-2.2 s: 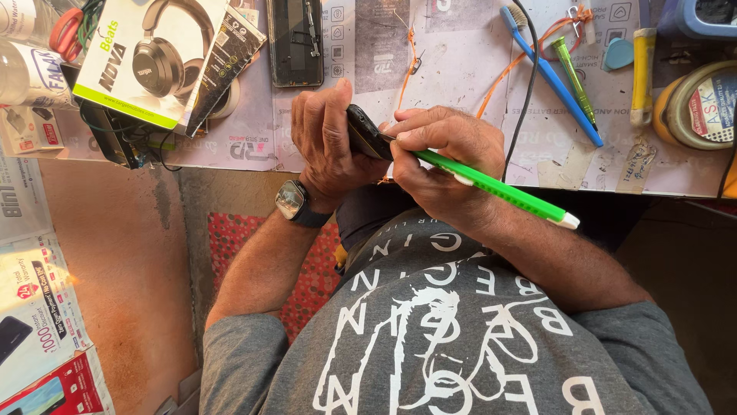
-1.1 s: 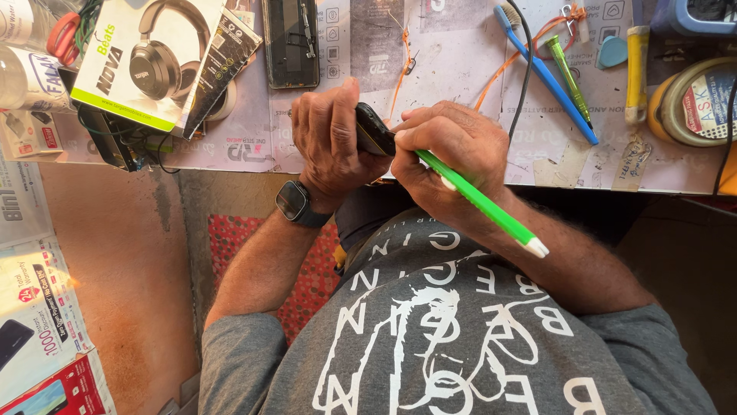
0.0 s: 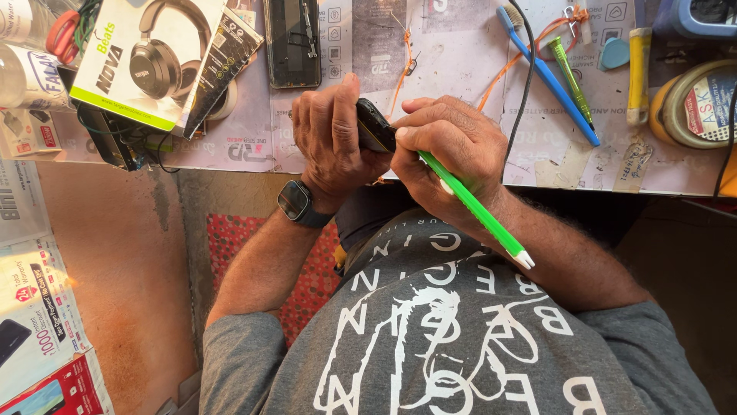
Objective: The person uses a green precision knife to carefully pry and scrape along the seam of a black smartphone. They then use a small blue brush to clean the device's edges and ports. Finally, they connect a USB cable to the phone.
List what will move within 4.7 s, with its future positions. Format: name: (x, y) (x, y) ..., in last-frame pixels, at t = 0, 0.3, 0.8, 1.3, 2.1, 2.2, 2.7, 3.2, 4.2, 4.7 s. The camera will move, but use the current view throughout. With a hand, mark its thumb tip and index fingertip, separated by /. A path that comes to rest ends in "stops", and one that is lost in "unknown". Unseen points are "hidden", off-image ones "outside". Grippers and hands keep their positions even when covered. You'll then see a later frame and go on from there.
black smartphone with exposed battery: (374, 126) (376, 127) (378, 130) (375, 126) (383, 129) (384, 130) (389, 128) (372, 126) (359, 139) (360, 137)
green precision knife: (463, 195) (462, 195) (470, 192) (473, 192) (468, 196) (469, 194) (505, 121) (526, 80) (585, 20) (570, 3)
left hand: (395, 116)/(350, 77) (396, 119)/(353, 78) (396, 118)/(357, 79) (393, 112)/(352, 73) (400, 119)/(363, 80) (399, 121)/(365, 82) (403, 119)/(366, 75) (392, 116)/(347, 77) (381, 129)/(340, 81) (382, 128)/(342, 79)
right hand: (394, 135)/(408, 141) (395, 135)/(410, 142) (399, 142)/(414, 140) (403, 126)/(413, 133) (404, 142)/(416, 142) (405, 142)/(418, 140) (422, 136)/(429, 134) (426, 129)/(438, 111) (566, 70)/(619, 4) (525, 74)/(529, 61)

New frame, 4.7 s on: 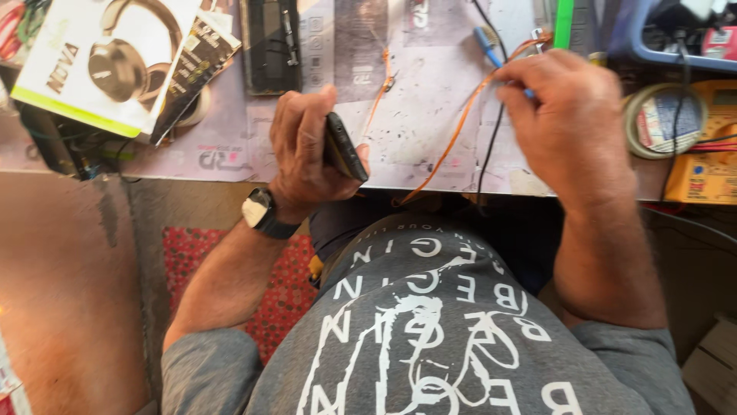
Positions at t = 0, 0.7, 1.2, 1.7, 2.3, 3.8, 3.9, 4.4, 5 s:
black smartphone with exposed battery: (344, 148) (340, 146) (342, 143) (340, 139) (366, 144) (369, 145) stops
thin metal pin on an orange cord: (381, 35) (378, 52) (376, 62) (387, 92) (405, 138) (381, 149) (380, 149) (376, 149) (379, 143)
left hand: (365, 139)/(327, 91) (363, 142)/(322, 86) (363, 137)/(324, 81) (369, 137)/(322, 76) (386, 161)/(379, 84) (383, 160)/(382, 87) (382, 160)/(384, 86) (383, 157)/(385, 87) (386, 155)/(390, 87)
right hand: (499, 91)/(503, 78) (375, 71)/(392, 55) (385, 76)/(404, 57) (393, 93)/(397, 90) (417, 138)/(413, 128) (400, 147)/(397, 141) (398, 148)/(397, 139) (396, 149)/(389, 139) (397, 137)/(401, 136)

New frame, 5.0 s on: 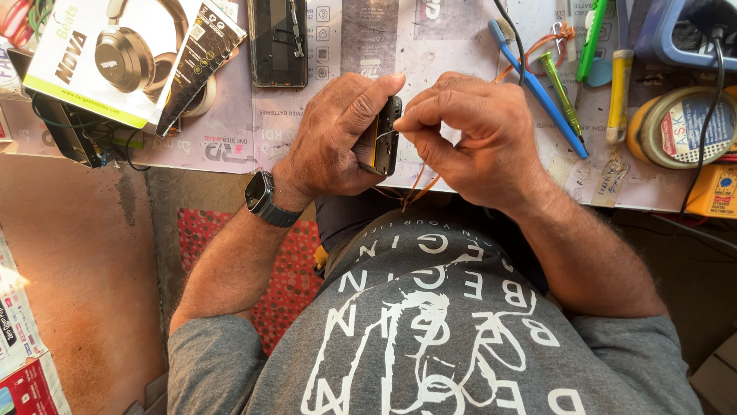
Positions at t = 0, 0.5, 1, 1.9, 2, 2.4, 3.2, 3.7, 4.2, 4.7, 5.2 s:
black smartphone with exposed battery: (381, 137) (383, 137) (380, 145) (385, 146) (382, 142) (382, 143) (367, 175) (340, 186) (330, 193) stops
thin metal pin on an orange cord: (387, 134) (387, 133) (385, 138) (388, 141) (392, 134) (390, 133) (379, 162) (357, 172) (346, 179) (349, 181) (348, 185)
left hand: (393, 146)/(400, 74) (389, 148)/(402, 77) (400, 153)/(413, 85) (395, 146)/(421, 85) (385, 141)/(417, 79) (385, 144)/(416, 84) (381, 186)/(402, 120) (345, 200)/(376, 134) (337, 209)/(367, 140) (337, 210)/(369, 140) (340, 216)/(367, 144)
right hand: (405, 127)/(410, 126) (411, 130)/(406, 125) (410, 130)/(402, 126) (414, 135)/(409, 133) (415, 129)/(414, 126) (410, 128)/(412, 126) (406, 158)/(399, 154) (379, 170)/(373, 165) (371, 177)/(362, 172) (382, 180)/(367, 172) (378, 183)/(368, 176)

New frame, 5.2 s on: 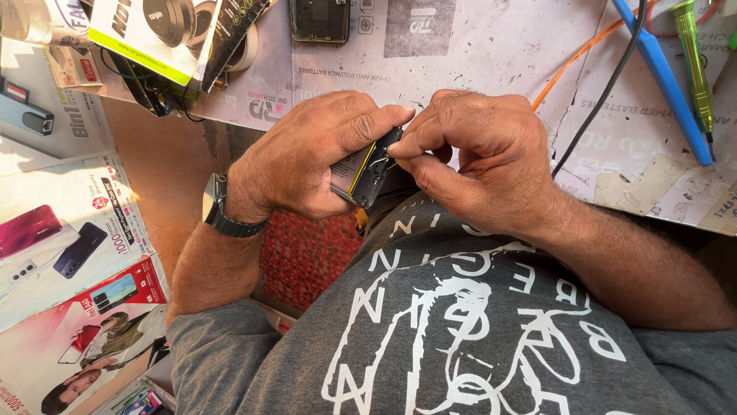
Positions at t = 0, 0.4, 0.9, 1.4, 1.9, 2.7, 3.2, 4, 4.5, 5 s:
black smartphone with exposed battery: (364, 169) (365, 168) (364, 167) (365, 166) (357, 165) (334, 177) (319, 180) (323, 171) (327, 170) (331, 169)
thin metal pin on an orange cord: (380, 161) (379, 162) (378, 158) (378, 157) (373, 153) hidden hidden (337, 163) stops
left hand: (374, 191)/(407, 111) (370, 187)/(408, 109) (372, 187)/(410, 108) (369, 187)/(405, 108) (371, 183)/(402, 106) (345, 171)/(359, 110) (331, 166)/(331, 114) (348, 166)/(321, 108) (344, 162)/(325, 104) (361, 166)/(330, 103)
right hand: (418, 160)/(403, 153) (410, 159)/(401, 153) (408, 158)/(399, 151) (407, 157)/(397, 148) (406, 156)/(393, 148) (390, 185)/(378, 185) (377, 201)/(346, 196) (364, 161)/(363, 155) (362, 161)/(360, 155) (360, 164)/(359, 165)

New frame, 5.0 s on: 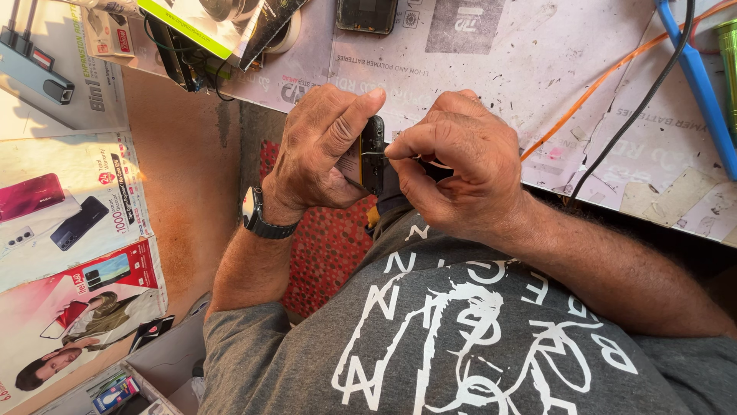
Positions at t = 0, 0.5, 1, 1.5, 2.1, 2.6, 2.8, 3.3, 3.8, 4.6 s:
black smartphone with exposed battery: (366, 158) (372, 154) (375, 159) (372, 177) (372, 181) (372, 181) (373, 181) (377, 173) stops
thin metal pin on an orange cord: (374, 153) (379, 152) (383, 146) (385, 159) (387, 169) (386, 171) (388, 170) stops
left hand: (393, 160)/(379, 92) (392, 153)/(383, 89) (389, 181)/(397, 97) (386, 200)/(409, 118) (380, 199)/(408, 125) (376, 202)/(405, 128) (378, 200)/(408, 128) (385, 194)/(413, 122) (378, 194)/(413, 132) (383, 189)/(413, 122)
right hand: (397, 155)/(400, 155) (407, 154)/(405, 161) (405, 145)/(421, 131) (403, 158)/(422, 136) (409, 167)/(435, 152) (408, 169)/(436, 154) (409, 168)/(438, 151) (411, 163)/(444, 157) (410, 165)/(444, 142) (411, 163)/(445, 157)

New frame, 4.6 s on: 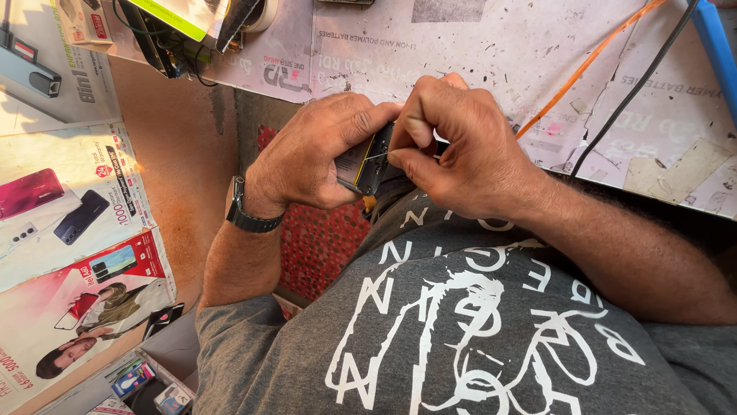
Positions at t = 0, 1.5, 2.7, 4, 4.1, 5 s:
black smartphone with exposed battery: (364, 161) (367, 149) (374, 134) (369, 142) (372, 143) (354, 123)
thin metal pin on an orange cord: (378, 157) (377, 144) (380, 154) (380, 149) (381, 148) (362, 123)
left hand: (371, 181)/(398, 109) (379, 169)/(399, 91) (407, 132)/(366, 55) (408, 148)/(367, 66) (409, 147)/(373, 63) (378, 115)/(355, 23)
right hand: (398, 152)/(433, 145) (395, 144)/(419, 156) (402, 149)/(425, 203) (402, 148)/(453, 177) (400, 147)/(451, 177) (389, 127)/(396, 119)

